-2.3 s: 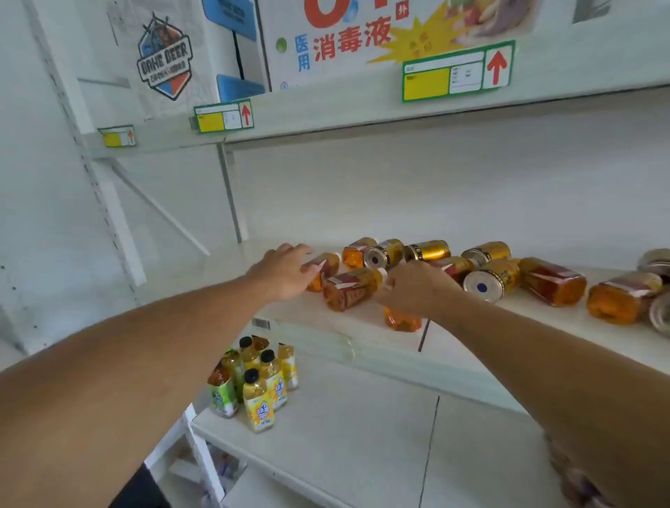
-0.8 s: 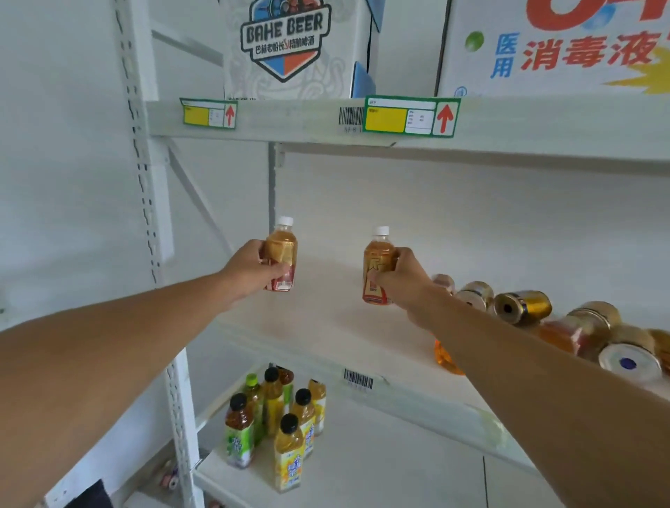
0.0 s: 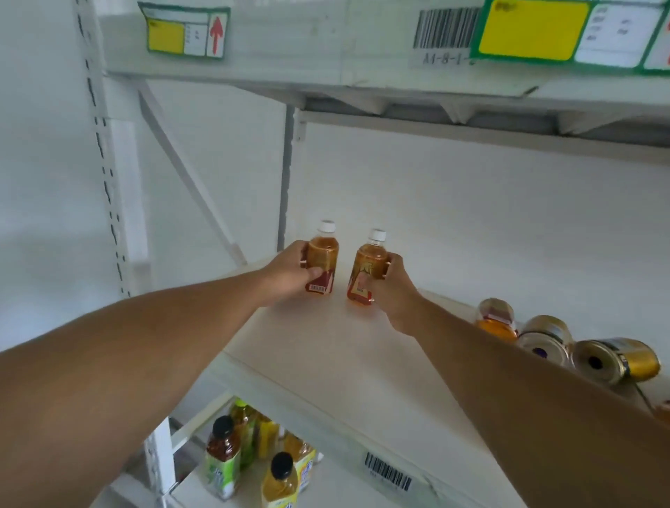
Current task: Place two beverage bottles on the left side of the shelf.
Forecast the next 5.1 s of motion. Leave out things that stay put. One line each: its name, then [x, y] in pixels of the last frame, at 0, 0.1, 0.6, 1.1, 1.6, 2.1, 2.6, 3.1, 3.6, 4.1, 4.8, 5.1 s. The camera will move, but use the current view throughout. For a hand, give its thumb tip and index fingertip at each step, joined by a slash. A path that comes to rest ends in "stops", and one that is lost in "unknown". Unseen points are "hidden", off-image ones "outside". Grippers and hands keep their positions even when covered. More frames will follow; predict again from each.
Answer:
amber tea bottle with white cap: [321, 261] [324, 259] [330, 254] [336, 252] stops
amber tea bottle with white cap: [367, 270] [362, 267] [357, 262] stops
amber tea bottle with white cap: [540, 430] [540, 430] [540, 430] [540, 430] [540, 430] [540, 430] [568, 419] [452, 387] [420, 387] [322, 274] [267, 268] [290, 267]
amber tea bottle with white cap: [660, 412] [660, 412] [660, 412] [660, 412] [660, 412] [660, 412] [653, 417] [650, 442] outside [589, 332] [410, 281] [370, 276]
left hand: [318, 270]/[315, 251] [321, 266]/[318, 249] [310, 272]/[323, 260] [294, 269]/[280, 226] [337, 297]/[310, 239] [504, 397]/[452, 323] [629, 453]/[570, 427] [485, 407]/[439, 384] [449, 404]/[403, 384] [331, 289]/[318, 272] [268, 276]/[267, 269] [286, 275]/[287, 264]
right hand: [362, 279]/[377, 259] [359, 276]/[370, 258] [350, 270]/[365, 257] [375, 288]/[401, 241] [494, 299]/[510, 257] outside outside outside outside [599, 349]/[599, 331] [407, 287]/[424, 259] [366, 280]/[385, 255]

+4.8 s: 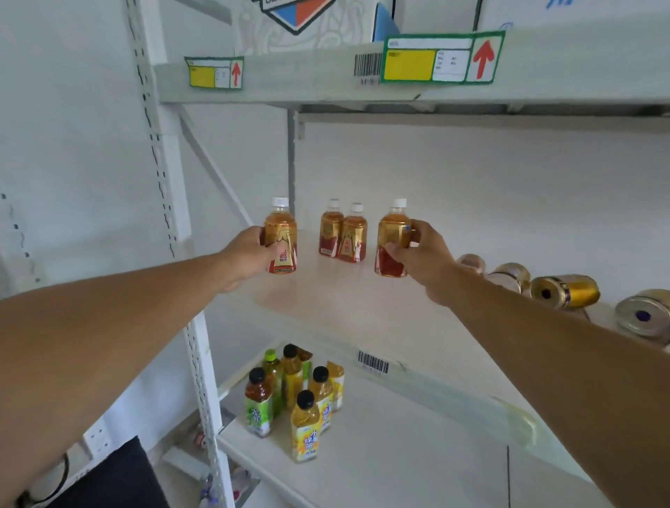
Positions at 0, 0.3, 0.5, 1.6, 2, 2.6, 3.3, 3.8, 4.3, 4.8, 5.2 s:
amber tea bottle with white cap: [281, 239] [299, 239] [311, 239] [321, 231] stops
amber tea bottle with white cap: [394, 242] [363, 241] [351, 245] [345, 236] stops
left hand: [282, 244]/[281, 240] [296, 245]/[297, 238] [307, 248]/[308, 237] [302, 249]/[295, 220] [306, 254]/[287, 222] [349, 294]/[332, 253] [470, 301]/[447, 257] [494, 288]/[481, 254] [483, 267]/[474, 247] [487, 299]/[479, 277] [477, 257]/[459, 268]
right hand: [388, 244]/[402, 222] [358, 244]/[373, 224] [347, 248]/[362, 227] [350, 253]/[378, 231] [386, 262]/[407, 234] [480, 322]/[503, 287] [647, 361]/[668, 323] outside outside outside outside

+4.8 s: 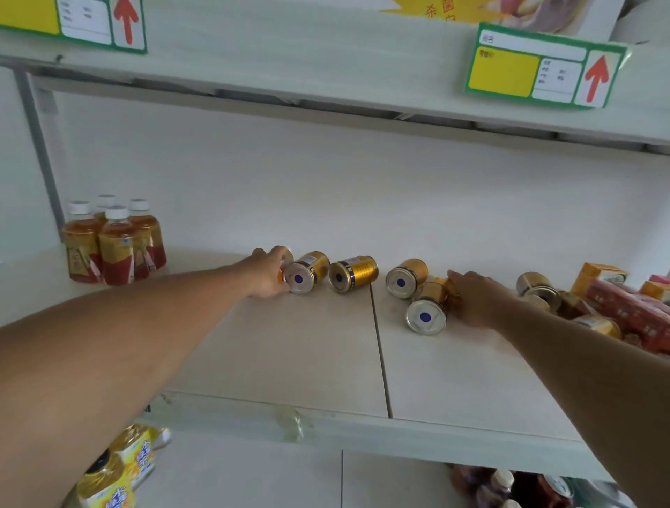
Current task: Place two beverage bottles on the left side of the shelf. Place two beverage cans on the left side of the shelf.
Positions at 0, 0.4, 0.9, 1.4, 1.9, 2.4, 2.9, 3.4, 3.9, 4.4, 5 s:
amber tea bottle with white cap: [281, 267] [265, 261] [265, 247] [150, 248] outside [37, 260] [67, 256] [61, 253] stops
amber tea bottle with white cap: [452, 295] [456, 273] [432, 252] [306, 258] [142, 256] [104, 268] [100, 259] stops
left hand: [292, 291]/[285, 270] [278, 250]/[261, 264] [269, 251]/[261, 251] [165, 271]/[158, 252] outside [33, 279]/[39, 253] [57, 273]/[69, 249] [39, 282]/[34, 239] outside [87, 342]/[64, 278] [265, 322]/[245, 265]
right hand: [451, 303]/[452, 277] [466, 288]/[469, 259] [426, 250]/[440, 242] [296, 260]/[311, 236] [137, 258]/[162, 228] [105, 276]/[124, 244] [93, 266]/[117, 241] [88, 268]/[140, 241] [179, 302]/[226, 263] [336, 347]/[352, 301] [352, 325]/[365, 293]

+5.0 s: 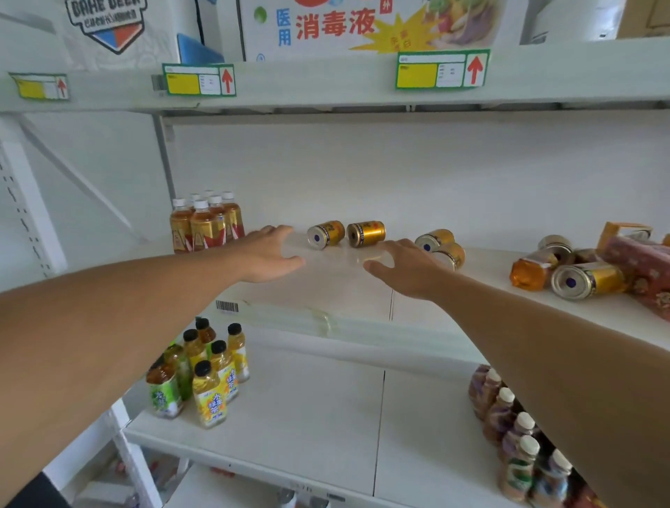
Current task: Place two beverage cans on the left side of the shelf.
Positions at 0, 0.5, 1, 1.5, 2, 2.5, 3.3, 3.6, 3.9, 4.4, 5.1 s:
gold beverage can: [326, 235] [326, 235] [315, 235] [294, 240] [279, 220] [280, 231] [277, 228] stops
gold beverage can: [366, 233] [366, 233] [360, 235] [374, 244] [333, 219] [301, 231] stops
left hand: [305, 256]/[293, 224] [335, 244]/[321, 213] [308, 233]/[302, 230] [297, 245]/[285, 239] [287, 226]/[271, 214] [282, 237]/[275, 225] [283, 238]/[263, 216] [276, 242]/[256, 209] [276, 257]/[257, 223] [372, 289]/[341, 256] [321, 282]/[305, 261]
right hand: [365, 261]/[381, 245] [359, 240]/[375, 232] [351, 212]/[361, 217] [360, 235]/[372, 225] [324, 220]/[337, 203] [290, 238]/[306, 218] [288, 234]/[315, 213] [291, 243]/[319, 212] [315, 262]/[332, 227] [421, 286]/[426, 247] [452, 267]/[474, 255]

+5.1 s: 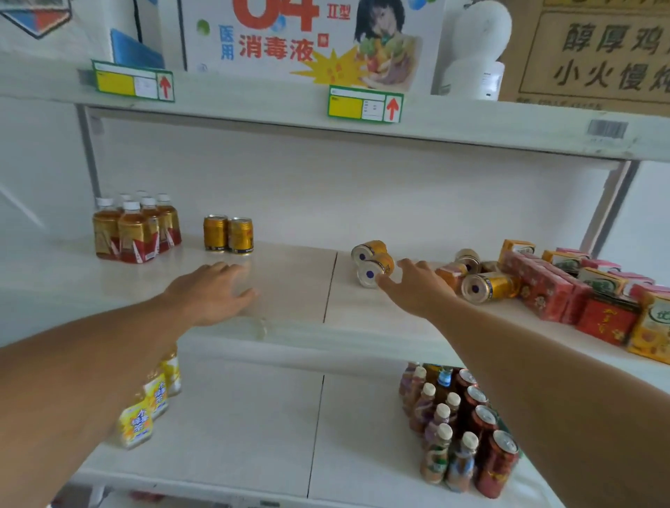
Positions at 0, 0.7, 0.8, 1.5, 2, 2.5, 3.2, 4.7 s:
gold beverage can: [368, 252] [368, 252] [368, 252] [356, 256] [280, 254] [176, 253] [161, 255] [208, 239]
gold beverage can: [375, 269] [369, 276] [382, 278] [401, 263] [371, 258] [306, 257] [262, 254] [232, 240]
left hand: [259, 287]/[243, 267] [304, 247]/[294, 237] [319, 243]/[310, 231] [368, 260]/[350, 256] [288, 265]/[271, 246] [194, 259]/[168, 241] [181, 264]/[155, 243] [209, 247]/[201, 226]
right hand: [379, 275]/[400, 264] [362, 262]/[384, 259] [368, 264]/[389, 262] [398, 267]/[404, 268] [358, 260]/[384, 256] [290, 261]/[312, 251] [248, 258]/[268, 245] [221, 245]/[239, 233]

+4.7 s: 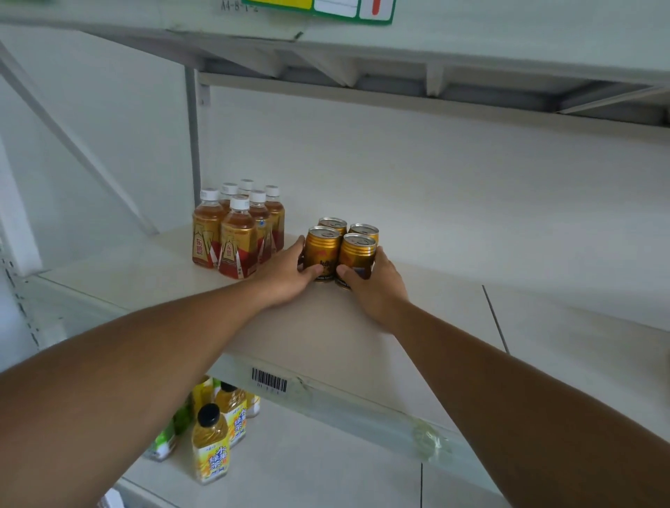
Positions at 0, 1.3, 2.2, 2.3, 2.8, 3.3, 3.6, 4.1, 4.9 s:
gold beverage can: [321, 252] [344, 261] [344, 261] [344, 261] [344, 261] [344, 261] [344, 261] hidden hidden
gold beverage can: outside outside outside outside outside outside outside outside [664, 329]
left hand: [326, 266]/[313, 233] outside/[578, 351] outside/[664, 333] outside/[652, 325] outside outside/[628, 307] [649, 348]/[611, 299] outside [648, 338]/[663, 313]
right hand: [341, 265]/[362, 250] outside outside outside outside outside outside outside outside

